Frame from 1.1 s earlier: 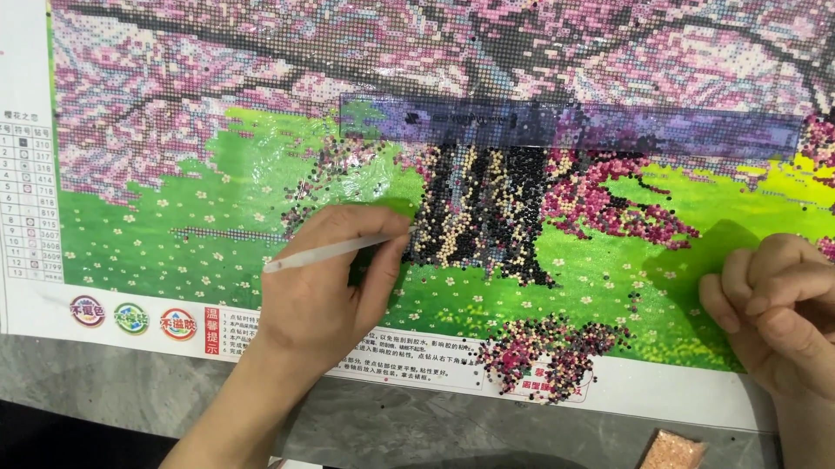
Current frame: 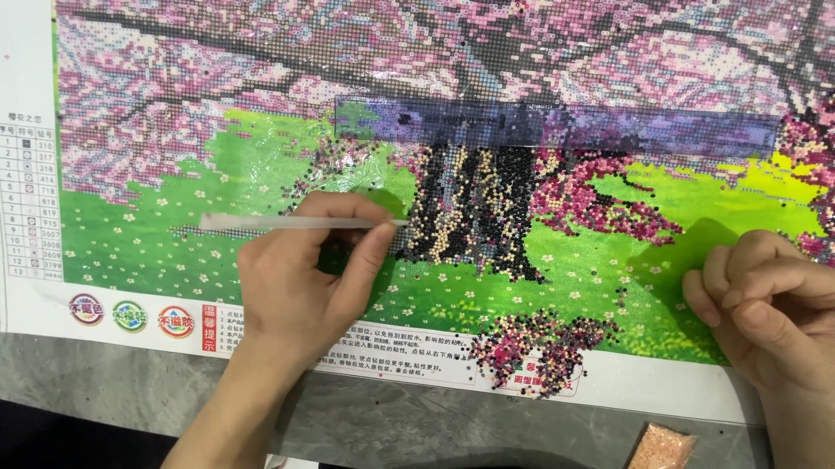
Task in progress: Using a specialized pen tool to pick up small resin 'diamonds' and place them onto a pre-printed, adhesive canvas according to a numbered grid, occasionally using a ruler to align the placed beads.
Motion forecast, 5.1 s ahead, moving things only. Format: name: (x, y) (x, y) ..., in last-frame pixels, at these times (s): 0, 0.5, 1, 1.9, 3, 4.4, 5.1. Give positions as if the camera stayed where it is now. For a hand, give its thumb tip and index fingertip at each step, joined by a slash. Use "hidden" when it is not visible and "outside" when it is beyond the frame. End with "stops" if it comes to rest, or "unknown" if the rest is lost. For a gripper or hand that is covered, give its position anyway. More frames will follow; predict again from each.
translucent white diamond painting pen: (303, 223) (320, 232) (322, 235) (320, 238) (651, 389) (625, 391) (335, 212)
left hand: (390, 228)/(380, 217) (391, 227)/(387, 218) (394, 228)/(389, 220) (398, 231)/(391, 220) outside/(740, 453) (692, 468)/(686, 446) (429, 216)/(418, 206)
right hand: (742, 308)/(731, 297) (742, 310)/(725, 300) (740, 312)/(726, 299) (737, 309)/(725, 299) outside/(736, 459) outside/(759, 370) (748, 277)/(757, 209)

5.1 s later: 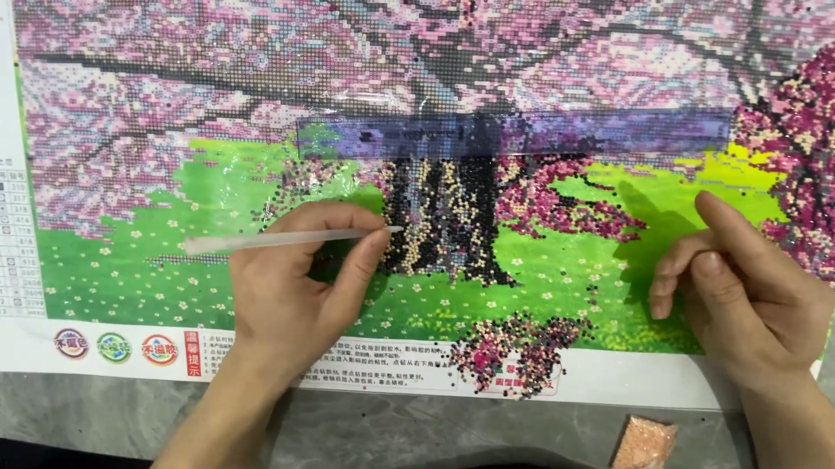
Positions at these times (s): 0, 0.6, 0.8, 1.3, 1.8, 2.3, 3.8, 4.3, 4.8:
translucent white diamond painting pen: (292, 238) (322, 245) (316, 242) (281, 225) (306, 226) (311, 228) (320, 240) stops
left hand: (385, 235)/(376, 225) (397, 235)/(392, 226) (392, 232)/(388, 225) (372, 213)/(368, 211) (382, 215)/(378, 209) (385, 218)/(382, 215) stops
right hand: (706, 269)/(709, 202) (688, 280)/(692, 214) (686, 283)/(687, 217) (685, 283)/(682, 220) (685, 283)/(680, 223) (681, 284)/(677, 224) stops

